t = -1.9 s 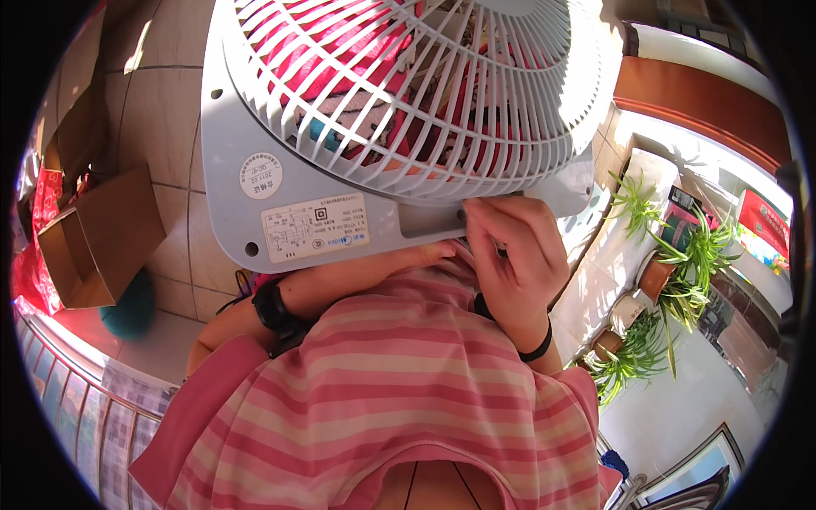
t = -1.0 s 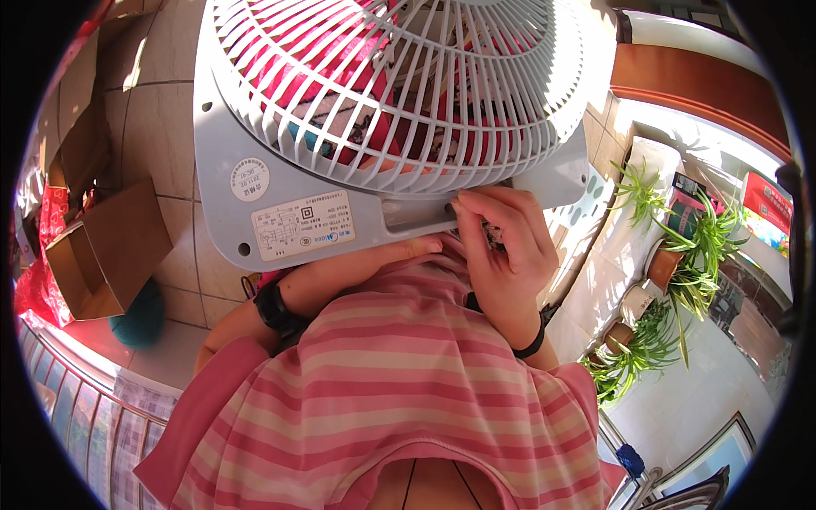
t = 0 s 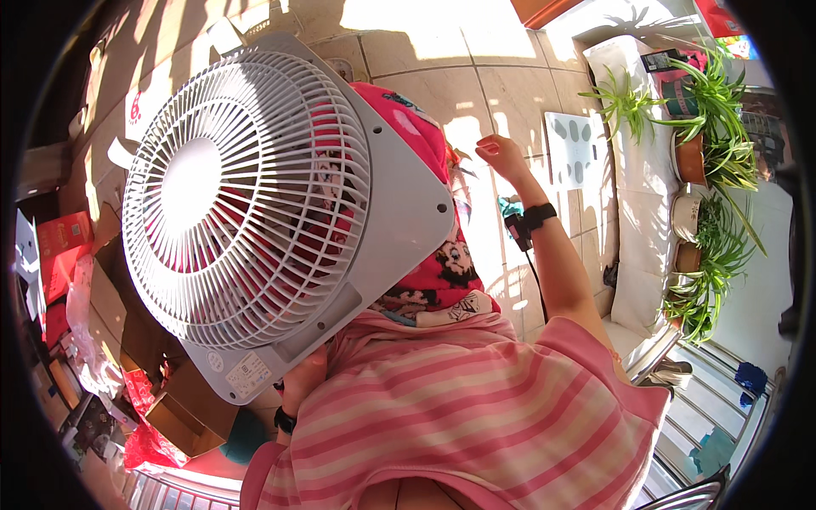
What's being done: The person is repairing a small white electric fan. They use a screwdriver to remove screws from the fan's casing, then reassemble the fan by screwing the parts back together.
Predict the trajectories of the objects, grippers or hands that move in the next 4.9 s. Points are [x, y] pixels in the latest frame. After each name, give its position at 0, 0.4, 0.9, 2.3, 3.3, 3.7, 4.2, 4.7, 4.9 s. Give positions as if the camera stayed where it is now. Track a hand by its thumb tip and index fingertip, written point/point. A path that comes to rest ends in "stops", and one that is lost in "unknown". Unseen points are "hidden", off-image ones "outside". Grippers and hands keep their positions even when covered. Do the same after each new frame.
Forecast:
white fan rear casing with grille: [274, 214] [270, 209] [264, 222] [244, 260] [242, 257] [247, 249] [246, 251] [255, 220] [258, 196]
red-handled screwdriver: hidden hidden [514, 237] [291, 343] [285, 346] [255, 355] [267, 364] [293, 335] hidden
left hand: [316, 350]/[312, 316] [312, 364]/[297, 313] [349, 343]/[341, 310] [335, 351]/[341, 323] [334, 346]/[337, 331] [341, 341]/[340, 320] [341, 341]/[339, 318] [355, 329]/[357, 310] [357, 323]/[358, 301]
right hand: [475, 149]/[479, 143] [448, 150]/[451, 146] [550, 264]/[534, 213] [344, 348]/[267, 348] [321, 355]/[274, 348] [284, 358]/[235, 352] [289, 372]/[257, 358] [324, 340]/[312, 328] [299, 343]/[296, 328]

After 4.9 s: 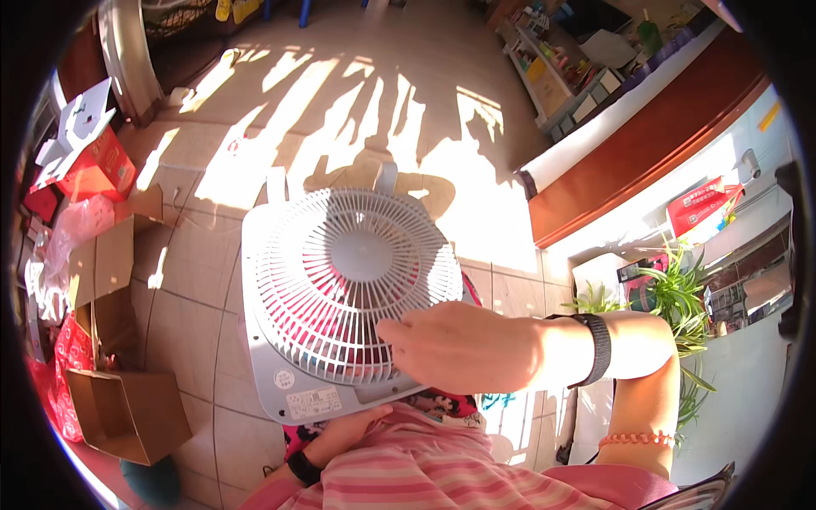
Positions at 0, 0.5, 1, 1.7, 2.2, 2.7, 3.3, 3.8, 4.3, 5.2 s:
white fan rear casing with grille: [353, 293] [354, 285] [352, 293] [353, 313] stops
left hand: [388, 411]/[390, 398] [379, 383]/[375, 367] [386, 406]/[388, 390] [392, 407]/[393, 386] [393, 409]/[392, 384] [394, 410]/[393, 386] [393, 411]/[392, 386] [393, 408]/[388, 379] [393, 410]/[392, 387] [390, 408]/[390, 390]
right hand: [427, 365]/[432, 354] [412, 366]/[400, 343] [429, 368]/[411, 355] [429, 361]/[425, 346] [428, 359]/[428, 342] [420, 363]/[418, 343] [435, 362]/[426, 343] [420, 353]/[417, 342] [419, 358]/[414, 345] [438, 357]/[420, 348]

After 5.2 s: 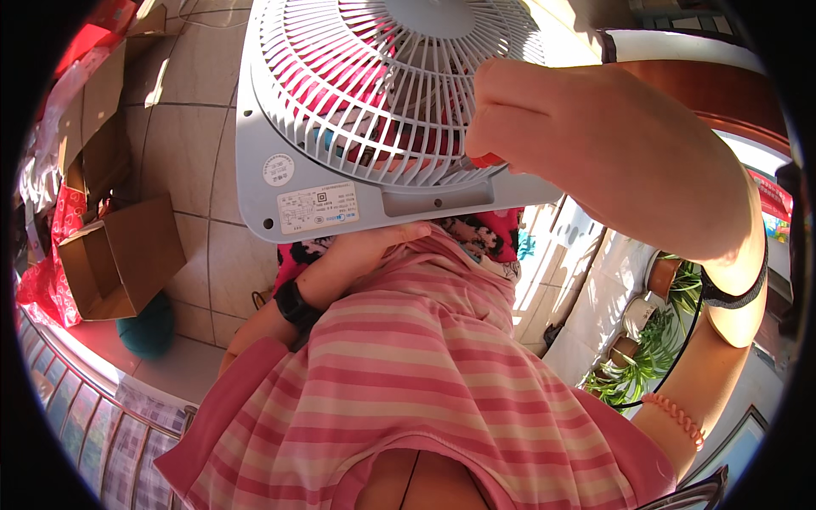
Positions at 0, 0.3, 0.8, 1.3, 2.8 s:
white fan rear casing with grille: [396, 93] [395, 89] outside outside [236, 52]
red-handled screwdriver: [477, 161] [478, 156] hidden [477, 1] [472, 116]
left hand: [422, 229]/[426, 204] [428, 228]/[433, 204] [336, 0]/outside [226, 20]/[221, 8] [236, 119]/[253, 117]
right hand: [536, 169]/[518, 145] [514, 178]/[511, 143] unknown

